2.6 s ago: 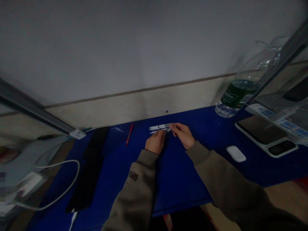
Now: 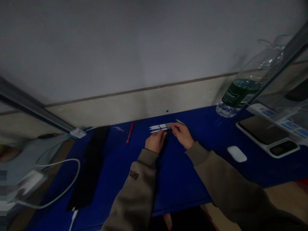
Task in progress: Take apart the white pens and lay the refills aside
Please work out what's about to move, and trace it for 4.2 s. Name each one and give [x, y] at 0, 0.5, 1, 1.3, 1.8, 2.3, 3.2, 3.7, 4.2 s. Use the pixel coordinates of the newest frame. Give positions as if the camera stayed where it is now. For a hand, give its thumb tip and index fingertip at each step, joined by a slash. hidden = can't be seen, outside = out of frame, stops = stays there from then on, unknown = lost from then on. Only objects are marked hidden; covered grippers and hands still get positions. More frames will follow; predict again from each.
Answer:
right hand: [172, 126]/[169, 127] [173, 127]/[170, 126] [172, 128]/[169, 125] [173, 128]/[169, 125] [172, 128]/[168, 127] [173, 128]/[168, 128] [173, 123]/[167, 128] [170, 126]/[165, 126] [168, 130]/[160, 124]

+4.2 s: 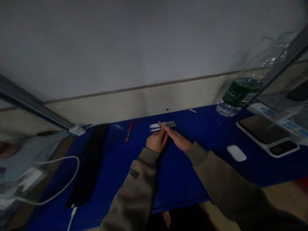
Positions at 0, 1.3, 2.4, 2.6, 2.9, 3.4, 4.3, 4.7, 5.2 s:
grey pen grip section: [193, 110] [193, 110] [186, 111] [185, 114] [182, 115] [177, 128] [171, 134] hidden hidden
left hand: [168, 134]/[166, 132] [168, 132]/[163, 136] [168, 134]/[163, 137] [168, 134]/[164, 137] [168, 134]/[164, 136] [168, 134]/[164, 136] [170, 141]/[168, 135] [171, 139]/[169, 133] [167, 133]/[166, 135]
right hand: [168, 128]/[160, 123] [182, 122]/[181, 121] [186, 116]/[188, 110] [187, 116]/[188, 111] [184, 117]/[185, 116] [175, 127]/[175, 126] [170, 137]/[168, 134] [167, 135]/[171, 140] [170, 132]/[169, 132]

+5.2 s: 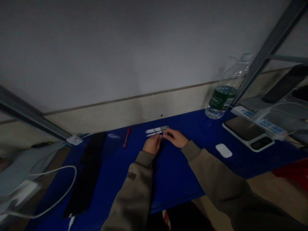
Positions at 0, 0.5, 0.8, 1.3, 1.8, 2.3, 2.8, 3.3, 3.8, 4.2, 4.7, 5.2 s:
white retractable pen: [162, 134] [162, 137] [162, 138] [162, 138] [161, 141] [160, 141] [159, 137] [159, 136] [159, 137] [165, 132] [159, 132] [167, 129]
left hand: [162, 137]/[162, 139] [160, 137]/[161, 135] [159, 139]/[161, 134] [158, 140]/[161, 134] [157, 139]/[160, 134] [158, 140]/[161, 134] [153, 135]/[153, 134] [151, 134]/[150, 141] [151, 134]/[151, 141] [159, 134]/[161, 139] [155, 132]/[160, 135] [161, 133]/[160, 135]
right hand: [165, 136]/[164, 136] [163, 137]/[165, 142] [162, 138]/[167, 145] [162, 139]/[166, 144] [162, 142]/[164, 142] [162, 143]/[163, 142] [164, 138]/[163, 136] [164, 136]/[163, 134] [164, 135]/[165, 136] [162, 135]/[161, 134] [163, 134]/[162, 140] [174, 123]/[172, 124]

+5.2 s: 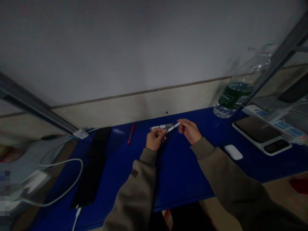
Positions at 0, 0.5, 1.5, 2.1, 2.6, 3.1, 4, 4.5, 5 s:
white retractable pen: [173, 127] [182, 129] [187, 128] [187, 128] [187, 129] [185, 131] stops
left hand: [166, 130]/[165, 132] [170, 134]/[169, 137] [170, 137]/[167, 138] [164, 134]/[161, 138] stops
right hand: [181, 120]/[178, 122] [184, 118]/[181, 123] [199, 117]/[193, 128] [199, 118]/[193, 128] [199, 118]/[193, 129] [197, 120]/[193, 130] [195, 120]/[194, 130] stops

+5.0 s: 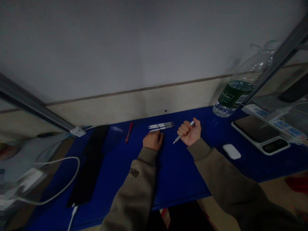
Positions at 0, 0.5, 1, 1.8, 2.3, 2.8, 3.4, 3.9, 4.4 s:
white retractable pen: [184, 132] [184, 132] [184, 133] [185, 131] [186, 126] [181, 129] [178, 123] [161, 129] [156, 125]
right hand: [193, 119]/[192, 129] [193, 118]/[191, 129] [192, 119]/[191, 129] [195, 118]/[193, 129] [198, 114]/[193, 121] [181, 117]/[178, 121] [185, 115]/[181, 119] [166, 134]/[163, 134] [164, 135]/[166, 133]

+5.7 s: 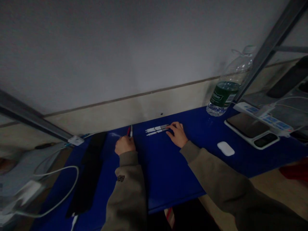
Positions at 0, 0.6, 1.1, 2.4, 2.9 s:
white retractable pen: [131, 132] [131, 129] [128, 139] stops
white retractable pen: [157, 132] [157, 132] [161, 136] [162, 136] [164, 136]
left hand: [134, 138]/[131, 140] [145, 134]/[143, 132] [160, 138]/[159, 137] [163, 139]/[162, 137] [165, 139]/[164, 138]
right hand: [168, 132]/[166, 128] [168, 134]/[166, 130] [164, 137]/[162, 136] [164, 134]/[163, 133] [166, 133]/[163, 132]

